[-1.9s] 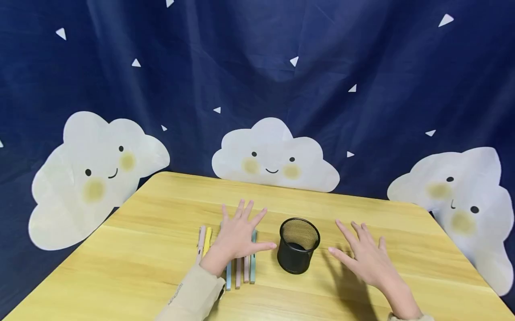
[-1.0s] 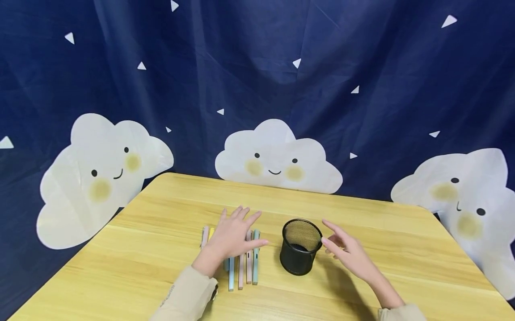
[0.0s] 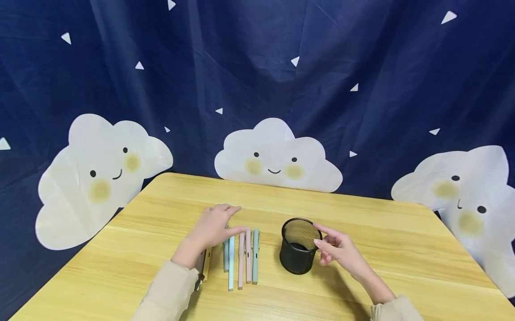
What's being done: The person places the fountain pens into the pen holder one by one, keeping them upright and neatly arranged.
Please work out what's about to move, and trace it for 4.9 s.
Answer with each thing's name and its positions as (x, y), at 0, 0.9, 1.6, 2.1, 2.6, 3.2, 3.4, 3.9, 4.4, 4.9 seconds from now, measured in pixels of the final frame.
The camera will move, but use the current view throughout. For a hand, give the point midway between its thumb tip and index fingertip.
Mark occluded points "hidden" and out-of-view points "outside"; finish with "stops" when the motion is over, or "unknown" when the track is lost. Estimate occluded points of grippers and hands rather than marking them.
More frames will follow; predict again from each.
pale pink fountain pen: (200, 261) (200, 261) (200, 261) (200, 261) (199, 252) (197, 253) (197, 252) (196, 251) (195, 247) (205, 239)
left hand: (242, 219) (215, 228) (206, 234) (205, 235) (204, 234) (205, 237) (205, 238) (204, 237) (204, 230) (213, 222)

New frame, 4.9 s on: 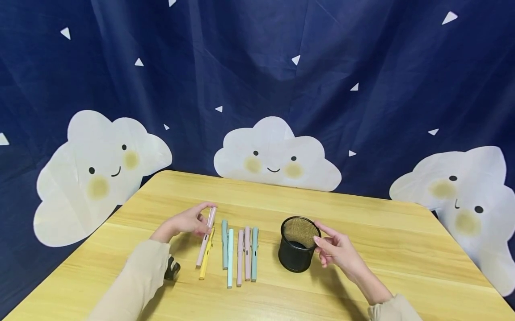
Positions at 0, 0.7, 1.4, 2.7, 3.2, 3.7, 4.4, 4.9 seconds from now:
pale pink fountain pen: (206, 237) (220, 229) (234, 224) (260, 217) (269, 213) (281, 207) (287, 214) (289, 219)
left hand: (213, 221) (225, 210) (240, 206) (265, 198) (273, 193) (282, 187) (289, 194) (292, 201)

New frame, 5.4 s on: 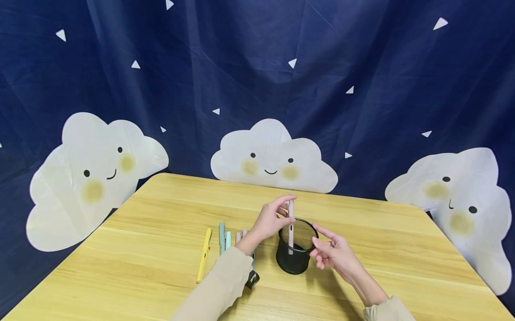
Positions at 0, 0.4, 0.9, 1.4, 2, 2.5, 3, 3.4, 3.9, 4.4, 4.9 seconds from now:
pale pink fountain pen: (291, 227) (292, 231) (294, 234) (295, 240) stops
left hand: (295, 209) (297, 212) (297, 215) (299, 219) (298, 215) (294, 213) (282, 212) (272, 210) (262, 207) (251, 208) (241, 211)

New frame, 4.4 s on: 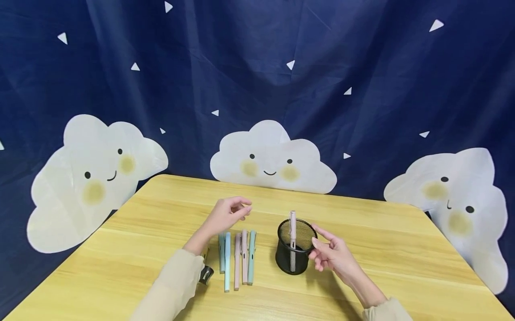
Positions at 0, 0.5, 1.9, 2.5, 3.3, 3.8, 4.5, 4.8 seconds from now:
yellow fountain pen: (202, 253) (202, 253) (202, 253) (205, 255) (204, 255) (203, 252) (209, 246) (211, 243)
left hand: (250, 209) (240, 212) (210, 226) (208, 238) (210, 241) (208, 237) (213, 230) (217, 227)

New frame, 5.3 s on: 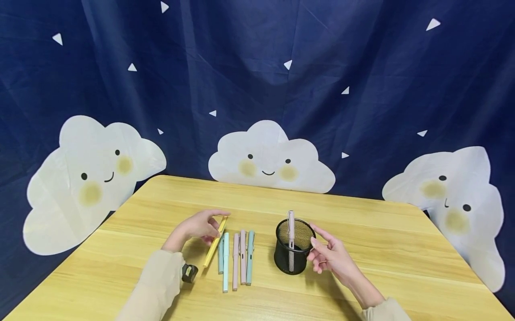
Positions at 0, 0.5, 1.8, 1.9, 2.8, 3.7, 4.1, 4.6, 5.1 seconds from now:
yellow fountain pen: (215, 242) (223, 240) (246, 227) (246, 226) (259, 219) (274, 209) (278, 213) (281, 221) (284, 229)
left hand: (222, 226) (229, 225) (252, 218) (253, 217) (263, 208) (274, 197) (278, 201) (281, 210) (284, 215)

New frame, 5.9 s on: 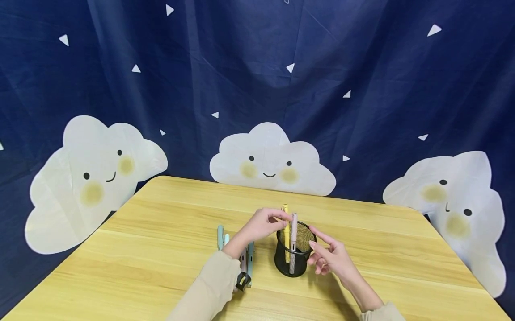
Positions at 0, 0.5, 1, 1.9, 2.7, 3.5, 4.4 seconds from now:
left hand: (289, 223) (292, 226) (292, 219) (280, 221) (267, 220) (258, 217) (249, 218)

